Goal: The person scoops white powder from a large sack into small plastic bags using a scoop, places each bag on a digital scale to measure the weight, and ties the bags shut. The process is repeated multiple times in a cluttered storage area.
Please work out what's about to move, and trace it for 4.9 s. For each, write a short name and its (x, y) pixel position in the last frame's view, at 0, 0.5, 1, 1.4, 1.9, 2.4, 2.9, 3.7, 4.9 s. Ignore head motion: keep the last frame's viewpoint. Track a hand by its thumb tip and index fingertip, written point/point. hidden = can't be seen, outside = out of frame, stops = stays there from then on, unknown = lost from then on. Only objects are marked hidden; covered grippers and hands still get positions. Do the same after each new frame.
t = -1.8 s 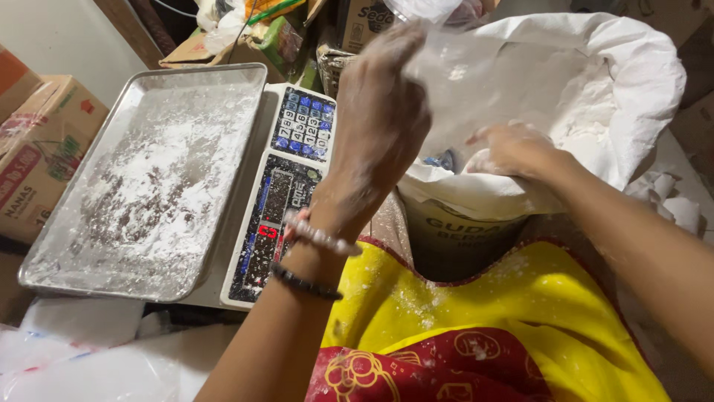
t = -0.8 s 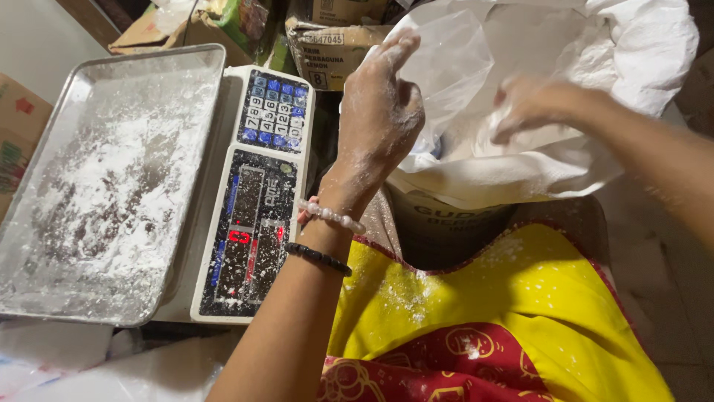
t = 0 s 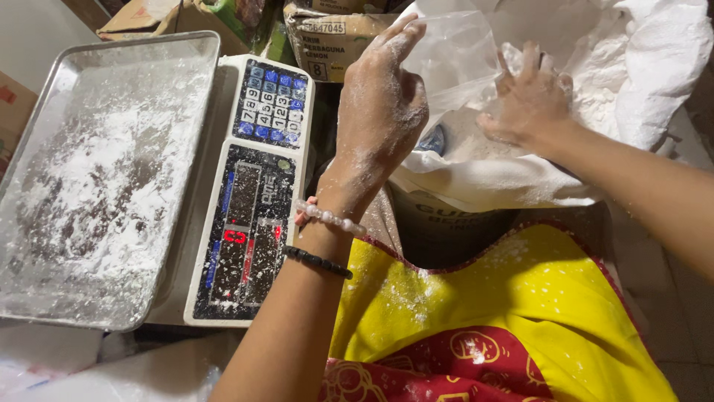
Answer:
small clear plastic bag: (455, 65) (460, 58) (469, 60) (468, 59) (479, 67) (471, 101) (476, 94) (476, 85) (464, 79)
clear plastic scoop: (502, 125) (480, 140) (490, 130) (524, 101) (627, 20) (590, 22) (567, 10) outside hidden
left hand: (401, 78)/(420, 21) (407, 72)/(424, 16) (427, 71)/(439, 20) (425, 43)/(436, 6) (440, 64)/(455, 46) (476, 61)/(480, 27) (495, 60)/(492, 31) (492, 54)/(486, 32) (458, 74)/(452, 55)
right hand: (478, 121)/(499, 63) (479, 139)/(488, 109) (503, 102)/(493, 94) (555, 59)/(527, 64) outside outside outside outside unknown

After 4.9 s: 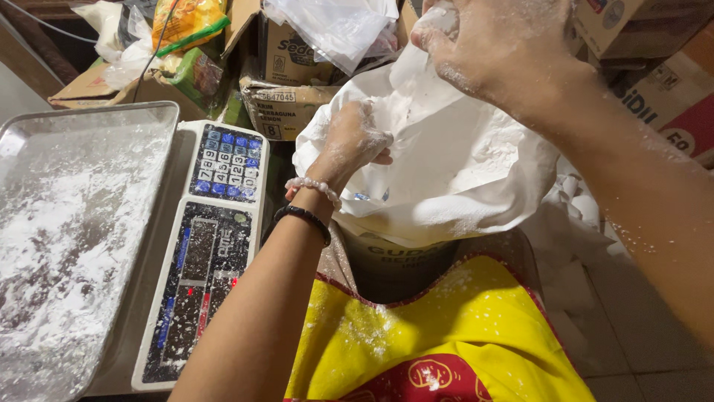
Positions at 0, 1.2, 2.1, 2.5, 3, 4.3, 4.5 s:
small clear plastic bag: (393, 140) (383, 147) (386, 160) (387, 155) (390, 156) (385, 145) (390, 139)
clear plastic scoop: hidden (438, 186) (416, 98) (415, 91) (412, 94) hidden hidden
left hand: (387, 136)/(381, 121) (367, 148)/(363, 133) (379, 145)/(373, 140) (378, 146)/(370, 139) (379, 147)/(370, 136) (382, 146)/(349, 112) (383, 140)/(356, 116)

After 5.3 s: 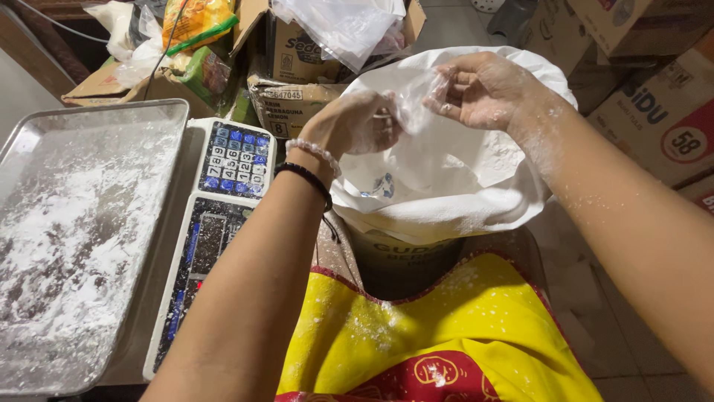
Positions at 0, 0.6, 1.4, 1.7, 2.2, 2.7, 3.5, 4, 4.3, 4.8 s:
small clear plastic bag: (415, 128) (396, 119) (387, 131) (392, 129) (396, 136) (394, 139) (395, 140) (398, 137) (398, 129) (399, 127)
clear plastic scoop: hidden hidden (453, 185) (447, 176) (479, 88) (471, 43) (453, 49) (473, 38) (482, 103) (435, 174)
left hand: (395, 94)/(399, 108) (374, 72)/(376, 70) (362, 101)/(366, 86) (365, 99)/(369, 82) (370, 99)/(375, 78) (380, 91)/(390, 74) (385, 89)/(387, 75) (391, 91)/(387, 69) (386, 91)/(383, 70) (374, 89)/(372, 87)
right hand: (443, 65)/(439, 70) (433, 50)/(435, 55) (428, 197)/(423, 163) (445, 166)/(433, 152) (524, 64)/(508, 56) (526, 14)/(508, 5) (490, 25)/(478, 8) (492, 23)/outside (495, 78)/(507, 54) (431, 68)/(433, 78)

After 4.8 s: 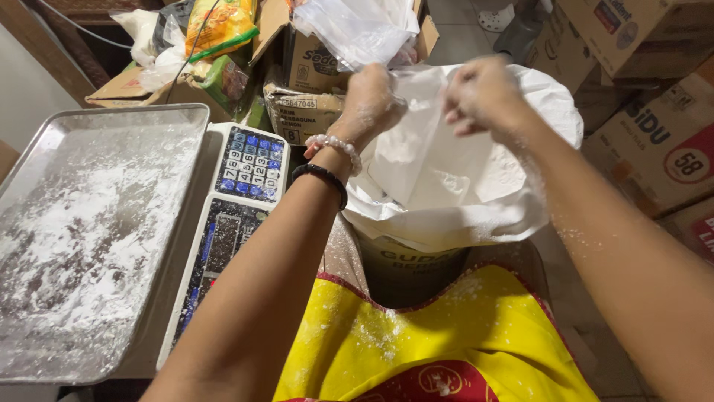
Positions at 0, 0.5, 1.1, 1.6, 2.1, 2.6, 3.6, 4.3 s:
small clear plastic bag: (413, 140) (408, 148) (400, 127) (351, 80) (138, 108) outside outside (23, 183)
left hand: (390, 102)/(388, 101) (394, 108)/(390, 100) (379, 51)/(380, 65) outside/(278, 11) outside outside outside (66, 53)/(95, 11)
right hand: (447, 85)/(447, 95) (427, 123)/(437, 110) (447, 55)/(422, 55) outside unknown

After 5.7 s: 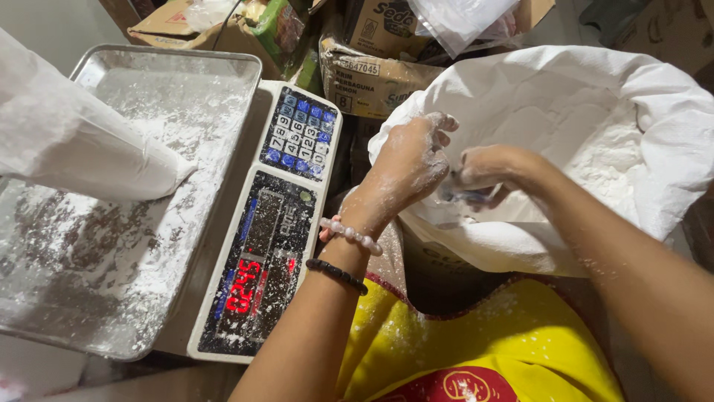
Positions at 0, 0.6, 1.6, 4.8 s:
blue spoon: (469, 195) (461, 150) (486, 137) hidden
left hand: (437, 154)/(450, 125) (419, 138)/(440, 111) (364, 130)/(391, 99) outside
right hand: (452, 191)/(464, 201) (488, 161)/(498, 161) (539, 142)/(546, 164) outside

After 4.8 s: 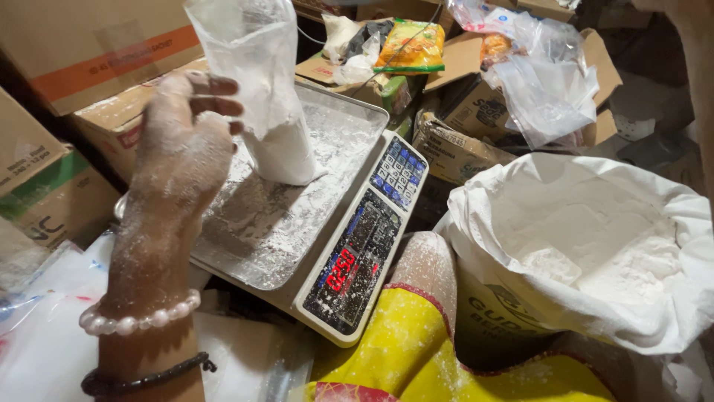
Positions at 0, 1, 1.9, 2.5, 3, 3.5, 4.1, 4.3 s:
blue spoon: hidden (552, 159) (497, 221) stops
left hand: (218, 137)/(230, 98) (484, 205)/(480, 159) (483, 207)/(493, 171) (330, 173)/(360, 132) (167, 84)/(186, 72) (191, 11)/(184, 11) (180, 10)/(174, 14) (184, 5)/(169, 14)
right hand: outside/(482, 17) (625, 162)/(631, 184) (544, 183)/(541, 177) (412, 147)/(410, 137) (268, 33)/outside (269, 60)/(291, 52) (301, 63)/(286, 21) (309, 49)/(335, 32)

